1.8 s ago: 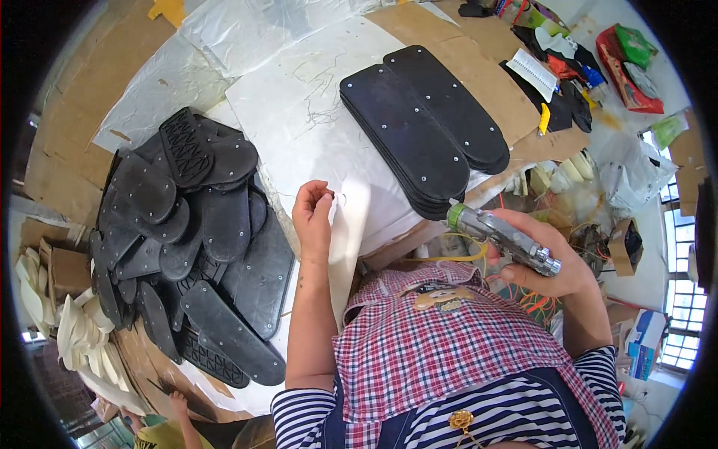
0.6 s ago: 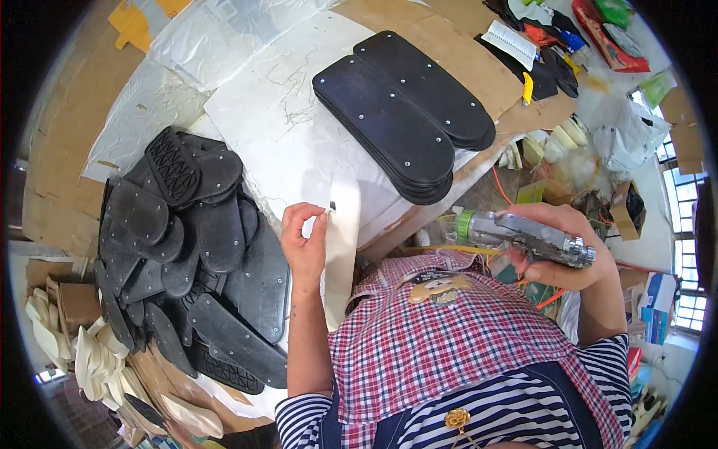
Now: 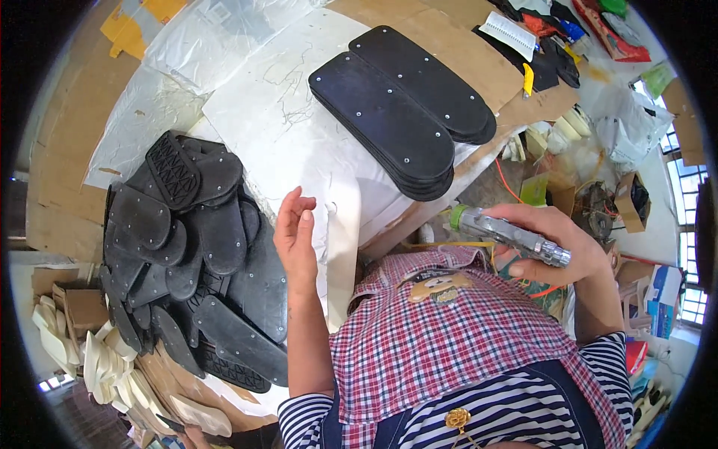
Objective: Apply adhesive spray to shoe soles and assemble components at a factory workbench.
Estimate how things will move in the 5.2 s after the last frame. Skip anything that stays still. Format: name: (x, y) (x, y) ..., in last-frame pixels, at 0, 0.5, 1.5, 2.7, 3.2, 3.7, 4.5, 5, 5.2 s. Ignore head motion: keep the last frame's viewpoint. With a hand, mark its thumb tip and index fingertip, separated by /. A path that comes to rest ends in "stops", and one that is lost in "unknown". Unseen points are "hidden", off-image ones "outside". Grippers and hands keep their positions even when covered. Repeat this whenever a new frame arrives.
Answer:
metal spray gun: (507, 235) (493, 230) (481, 224) (481, 223) (480, 223) (481, 224) (478, 223) (475, 220) (477, 217)
left hand: (312, 213)/(305, 197) (328, 222)/(328, 210) (325, 212)/(330, 201) (320, 211)/(324, 204) (328, 209)/(330, 202) (326, 211)/(324, 202) (333, 211)/(323, 204) (334, 219)/(332, 211) (333, 224)/(334, 211)
right hand: (514, 276)/(492, 213) (498, 268)/(474, 209) (484, 260)/(464, 206) (484, 253)/(465, 205) (481, 253)/(464, 203) (482, 253)/(464, 204) (480, 251)/(464, 203) stops

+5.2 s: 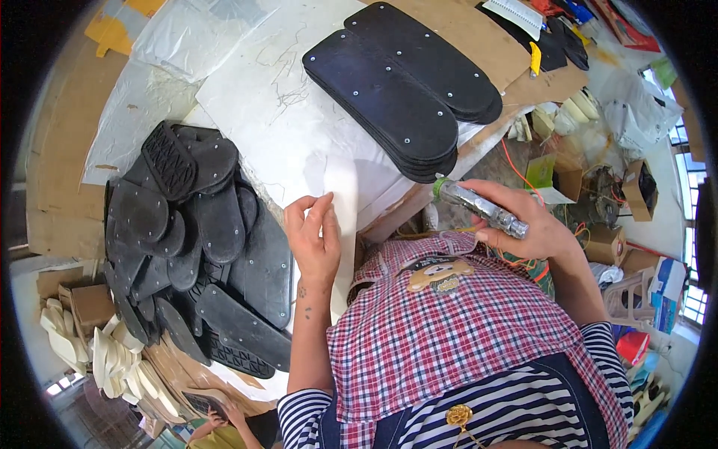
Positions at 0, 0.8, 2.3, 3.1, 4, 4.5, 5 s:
metal spray gun: (480, 207) (508, 67) (490, 65) stops
white shoe sole: (344, 233) (346, 180) (344, 224) (314, 232) outside outside outside
left hand: (329, 211)/(329, 198) (344, 216)/(332, 202) (365, 254)/(318, 246) (327, 271)/(286, 259) outside (334, 176)/(321, 184) (343, 247)/(339, 247)
right hand: (482, 236)/(464, 185) (500, 85)/(509, 58) (354, 183)/(338, 178) (369, 201)/(355, 168) outside (475, 83)/(469, 59) (485, 97)/(486, 70)

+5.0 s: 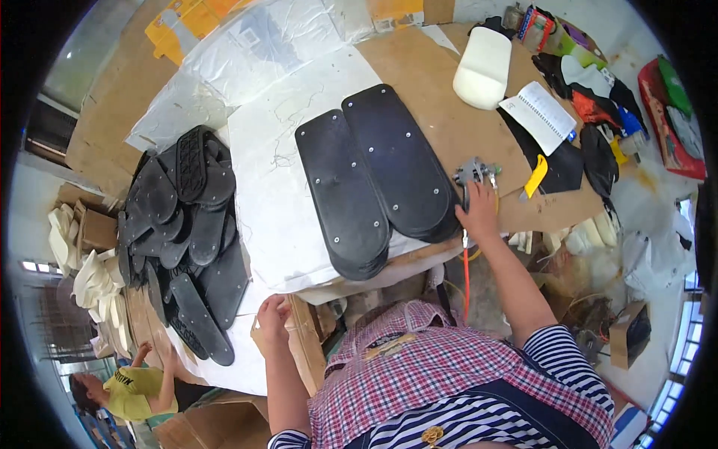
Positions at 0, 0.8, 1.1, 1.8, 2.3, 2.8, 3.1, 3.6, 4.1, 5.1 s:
metal spray gun: (472, 174) (518, 229) (496, 271) (501, 345) (541, 365) (518, 338) (545, 312) (522, 310) (510, 311) (462, 307)
black sole plate: (341, 185) (341, 185) (341, 185) (341, 185) (341, 185) (341, 185) (343, 185) (342, 183) (332, 186) (126, 244)
left hand: (275, 296)/(276, 295) (309, 321)/(308, 319) (324, 305)/(325, 301) (292, 309)/(295, 309) (358, 266)/(365, 262) (350, 264)/(350, 258) (339, 249)/(338, 245) (358, 247)/(347, 244) (304, 220)/(315, 218) (275, 277)/(284, 273)
right hand: (459, 209)/(471, 181) (511, 250)/(515, 214) (482, 300)/(482, 242) (491, 371)/(494, 327) (528, 392)/(542, 342) (509, 372)/(514, 318) (527, 347)/(537, 285) (509, 340)/(518, 289) (497, 340)/(507, 291) (444, 339)/(454, 294)

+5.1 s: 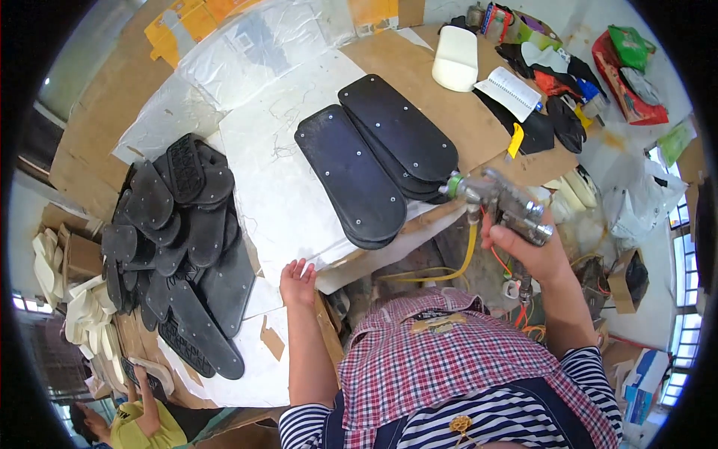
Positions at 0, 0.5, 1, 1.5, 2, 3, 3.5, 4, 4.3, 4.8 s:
metal spray gun: (501, 202) (546, 277) (556, 264) (562, 245) (544, 229) (580, 184) (601, 237) (600, 221) (597, 204) (566, 213)
black sole plate: (351, 172) (351, 172) (351, 172) (350, 172) (314, 183) (136, 195) stops
black sole plate: (398, 127) (398, 127) (398, 127) (398, 127) (398, 127) (398, 127) (398, 127) (398, 127) (396, 129) (341, 134)
left hand: (286, 266)/(294, 262) (305, 266)/(310, 264) (369, 249)/(372, 246) (359, 241)/(366, 239) (288, 232)/(291, 228) (365, 230)/(373, 229) (384, 219)/(390, 218) (429, 182)/(431, 183) (420, 184)/(424, 185) (315, 172)/(319, 164)
right hand: (497, 231)/(491, 196) (544, 306)/(536, 260) (553, 299)/(546, 249) (557, 280)/(553, 232) (538, 261)/(534, 217) (569, 209)/(566, 184) (595, 260)/(594, 224) (596, 241)/(594, 204) (592, 225)/(588, 189) (560, 238)/(557, 199)

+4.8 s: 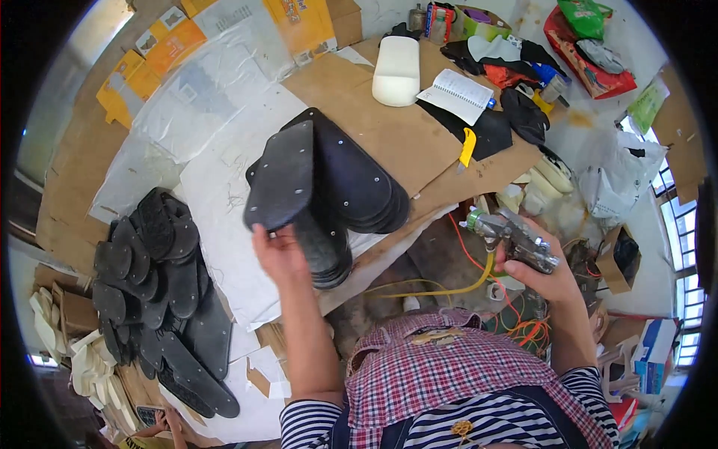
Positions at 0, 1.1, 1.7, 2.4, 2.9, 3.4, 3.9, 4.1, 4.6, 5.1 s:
metal spray gun: (514, 236) (532, 278) (568, 248) (393, 188) (402, 188) (453, 186) (474, 223) (462, 227) (397, 233) (445, 327)
black sole plate: (280, 180) (137, 255) (137, 255) (137, 255) (137, 255) (137, 255) (137, 255) (137, 255) hidden hidden
black sole plate: (350, 168) (350, 168) (350, 168) (328, 165) (340, 139) (340, 140) (297, 156) (182, 192) (158, 215) (158, 215)
left hand: (256, 227)/(260, 218) (281, 267)/(289, 264) (344, 219)/(346, 219) (348, 218)/(340, 214) (365, 188)/(367, 193) (388, 171)/(394, 175) (279, 185)/(284, 177) (160, 244)/(166, 225) (198, 328)/(216, 316) (235, 293)/(245, 287)
right hand: (507, 267)/(503, 219) (530, 304)/(527, 252) (557, 275)/(556, 231) (403, 197)/(403, 174) (402, 202)/(401, 181) (447, 201)/(446, 179) (471, 238)/(471, 215) (457, 245)/(455, 212) (383, 267)/(383, 222) (436, 348)/(435, 301)

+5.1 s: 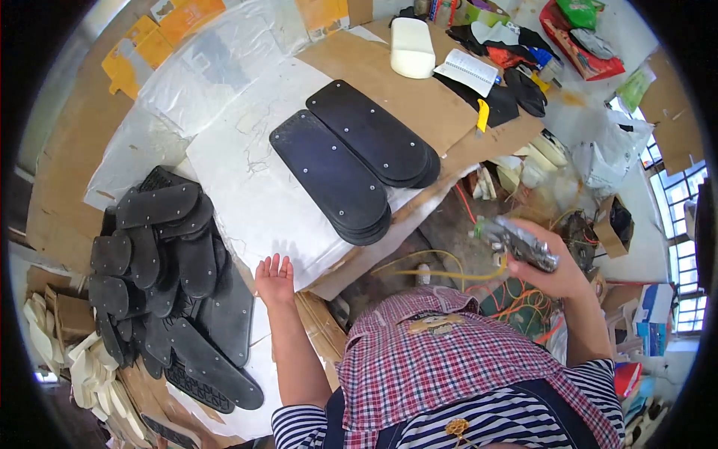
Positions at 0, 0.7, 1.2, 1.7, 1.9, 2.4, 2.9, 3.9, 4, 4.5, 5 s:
metal spray gun: (518, 242) (520, 204) (446, 198) (442, 200) (457, 195) (480, 154) (510, 145) (552, 154) (535, 129) (426, 126) (431, 147)
black sole plate: (329, 169) (330, 170) (332, 168) (337, 161) (322, 171) (143, 254) hidden hidden hidden hidden hidden
black sole plate: (368, 129) (368, 129) (368, 129) (368, 129) (368, 129) (368, 129) (368, 129) (384, 116) (381, 116) (374, 118) (374, 130)
left hand: (260, 262)/(269, 257) (332, 228)/(324, 222) (340, 224)/(330, 222) (327, 199)/(337, 197) (293, 199)/(305, 202) (150, 309)/(160, 303) (296, 214)/(297, 212) (382, 167)/(379, 166) (380, 168)/(377, 169) (378, 169)/(369, 168) (354, 169)/(357, 167)
right hand: (513, 264)/(507, 220) (514, 230)/(505, 192) (446, 213)/(437, 185) (442, 215)/(432, 187) (456, 213)/(447, 182) (476, 178)/(467, 145) (504, 169)/(496, 135) (553, 178)/(543, 149) (532, 145)/(521, 122) (429, 135)/(424, 118) (433, 160)/(426, 142)

